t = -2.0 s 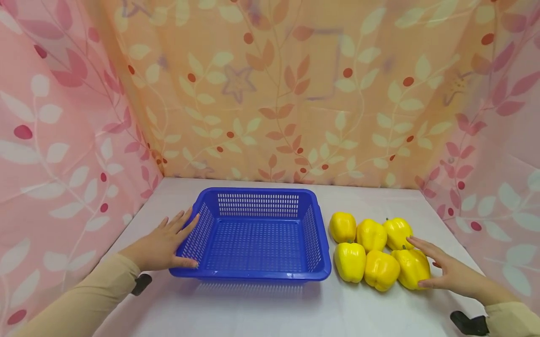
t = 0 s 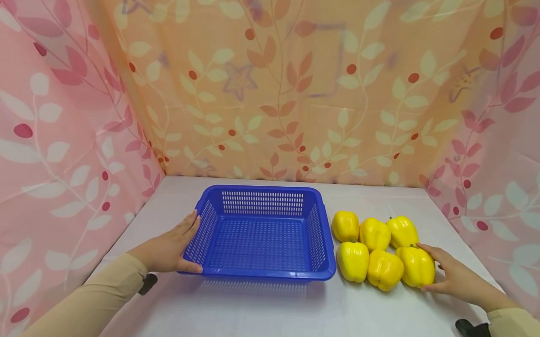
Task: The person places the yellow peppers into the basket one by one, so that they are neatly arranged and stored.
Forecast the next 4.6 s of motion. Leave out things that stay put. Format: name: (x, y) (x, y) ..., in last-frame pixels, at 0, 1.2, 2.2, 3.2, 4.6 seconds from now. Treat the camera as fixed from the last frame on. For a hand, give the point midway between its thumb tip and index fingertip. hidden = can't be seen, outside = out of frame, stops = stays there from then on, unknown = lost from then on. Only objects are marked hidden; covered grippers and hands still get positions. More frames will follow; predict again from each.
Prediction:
yellow bell pepper: (416, 267) (410, 237) (369, 215) (314, 195) (252, 202)
right hand: (419, 268) (415, 239) (372, 215) (315, 194) (251, 201)

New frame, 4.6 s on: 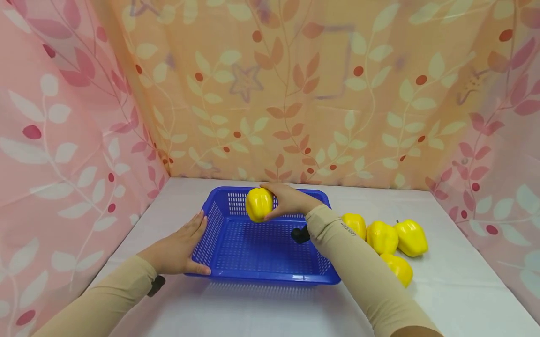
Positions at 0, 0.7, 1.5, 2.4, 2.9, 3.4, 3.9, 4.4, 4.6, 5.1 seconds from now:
yellow bell pepper: (259, 204) (246, 212) (244, 218) (244, 223) stops
right hand: (258, 203) (246, 211) (244, 218) (243, 223) (242, 220) (242, 219) (240, 212) (242, 207) (247, 204) (261, 196)

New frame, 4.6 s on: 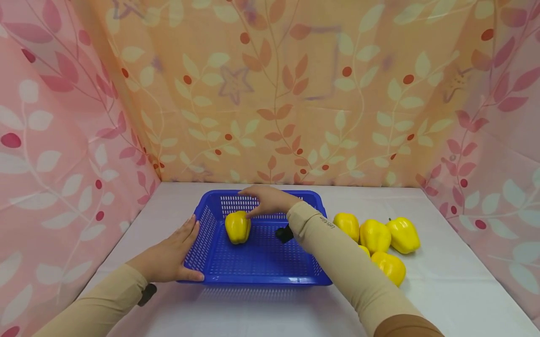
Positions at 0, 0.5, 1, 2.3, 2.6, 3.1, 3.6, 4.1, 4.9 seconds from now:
right hand: (239, 207) (253, 198) (274, 192) (345, 189) (356, 193) (371, 202) (385, 210) (396, 217) (401, 229)

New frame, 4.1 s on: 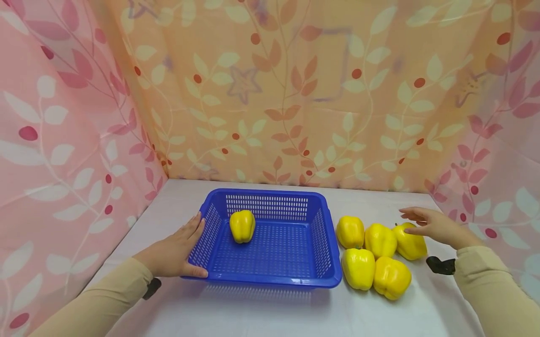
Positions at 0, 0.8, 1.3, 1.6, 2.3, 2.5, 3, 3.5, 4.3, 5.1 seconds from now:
yellow bell pepper: (410, 242) (410, 242) (409, 242) (409, 241) (410, 240) (410, 239) (410, 235) (408, 222) (397, 202) (369, 189)
right hand: (402, 222) (407, 235) (410, 237) (410, 239) (412, 239) (413, 239) (415, 235) (414, 221) (402, 199) (372, 186)

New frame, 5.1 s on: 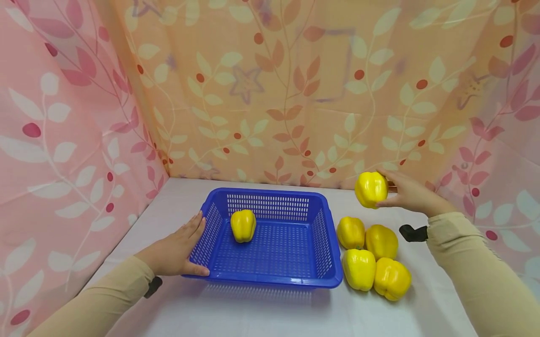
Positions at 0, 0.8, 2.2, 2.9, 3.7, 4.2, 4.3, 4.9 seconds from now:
yellow bell pepper: (371, 189) (335, 187) (291, 194) (275, 205) (270, 216) (269, 219) (269, 220) (269, 226)
right hand: (374, 187) (337, 184) (289, 195) (272, 203) (270, 213) (268, 217) (268, 218) (268, 224)

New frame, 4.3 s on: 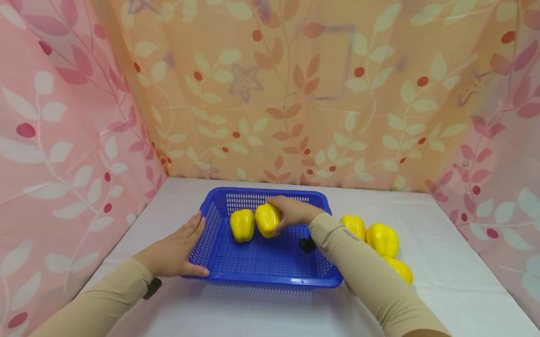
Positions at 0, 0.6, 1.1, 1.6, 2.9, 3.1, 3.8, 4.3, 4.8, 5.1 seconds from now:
right hand: (268, 218) (268, 224) (267, 224) (267, 223) (274, 209) (278, 203) (299, 192) (318, 189) (338, 193) (347, 195)

